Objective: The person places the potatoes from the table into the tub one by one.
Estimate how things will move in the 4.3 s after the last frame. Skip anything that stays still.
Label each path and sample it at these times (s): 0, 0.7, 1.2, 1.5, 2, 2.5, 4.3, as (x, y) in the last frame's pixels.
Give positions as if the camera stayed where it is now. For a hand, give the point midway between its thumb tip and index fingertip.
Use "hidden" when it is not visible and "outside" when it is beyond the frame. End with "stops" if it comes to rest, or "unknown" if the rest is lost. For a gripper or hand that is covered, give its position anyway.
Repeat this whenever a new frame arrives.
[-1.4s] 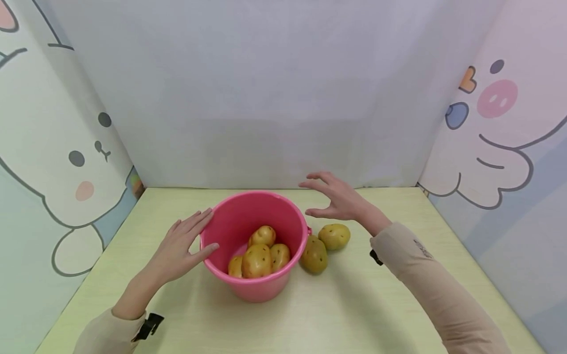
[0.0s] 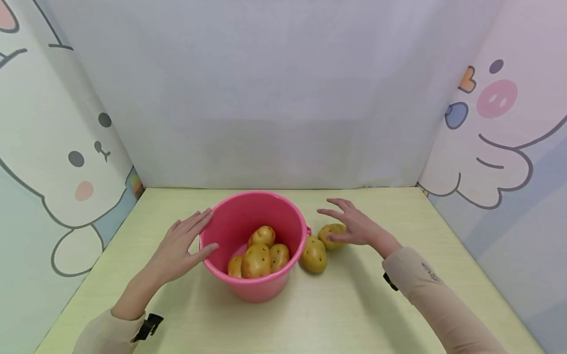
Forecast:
yellow potato: (332, 236) (332, 236) (332, 236) (332, 236) (332, 236) (331, 238) (343, 232)
right hand: (324, 227) (327, 237) (327, 241) (326, 241) (326, 242) (326, 242) (339, 237)

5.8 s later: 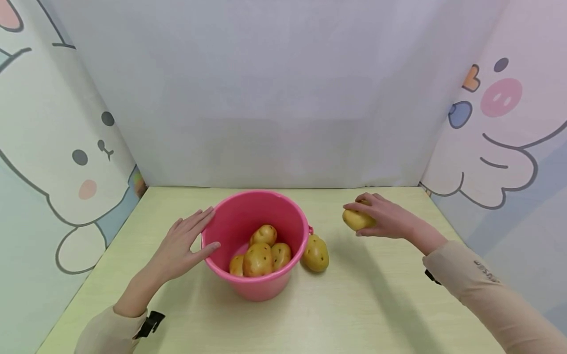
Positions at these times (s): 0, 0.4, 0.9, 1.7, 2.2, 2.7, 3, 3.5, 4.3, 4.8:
yellow potato: (358, 218) (358, 212) (356, 208) (348, 206) (341, 204) (333, 203) (324, 202) (306, 199) (278, 195) (262, 202)
right hand: (354, 224) (354, 218) (352, 214) (342, 211) (335, 211) (326, 211) (317, 209) (297, 206) (269, 202) (254, 210)

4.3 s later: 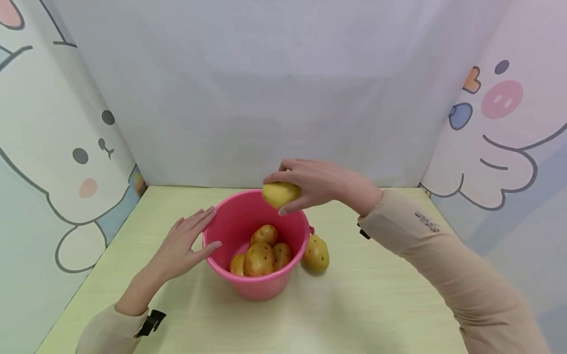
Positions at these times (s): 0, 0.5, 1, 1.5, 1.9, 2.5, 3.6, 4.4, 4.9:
yellow potato: (281, 195) (265, 202) (254, 203) (249, 206) (248, 211) (245, 237) stops
right hand: (272, 202) (257, 209) (246, 211) (239, 212) (238, 217) (242, 212) (271, 206) (295, 206) (307, 210)

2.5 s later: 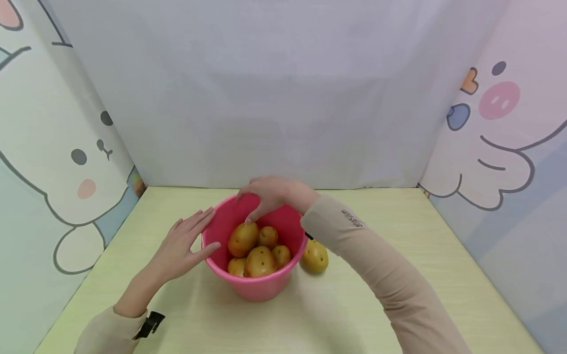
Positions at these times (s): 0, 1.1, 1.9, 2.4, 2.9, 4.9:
right hand: (241, 213) (270, 207) (294, 206) (306, 211) (315, 216) (310, 259)

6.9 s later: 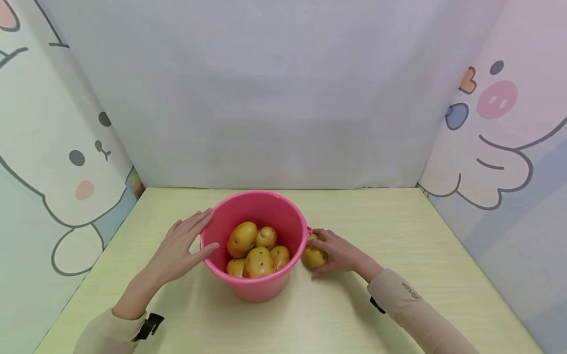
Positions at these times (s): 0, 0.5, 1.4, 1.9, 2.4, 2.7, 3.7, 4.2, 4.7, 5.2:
yellow potato with dark spots: (315, 253) (323, 247) (343, 238) (353, 232) (360, 223) (363, 220) (366, 207) (364, 200) (359, 192) (350, 186)
right hand: (308, 262) (317, 256) (338, 247) (347, 242) (354, 234) (357, 231) (360, 218) (357, 212) (351, 204) (342, 198)

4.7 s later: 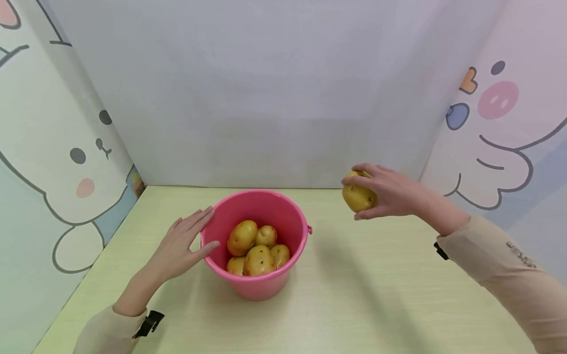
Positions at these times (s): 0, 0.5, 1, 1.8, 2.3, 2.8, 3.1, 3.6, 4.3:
yellow potato with dark spots: (359, 192) (350, 185) (337, 181) (304, 176) (287, 178) (269, 181) (259, 185) (251, 195) (246, 207)
right hand: (352, 204) (342, 197) (329, 192) (294, 188) (276, 189) (257, 190) (248, 193) (239, 201) (232, 213)

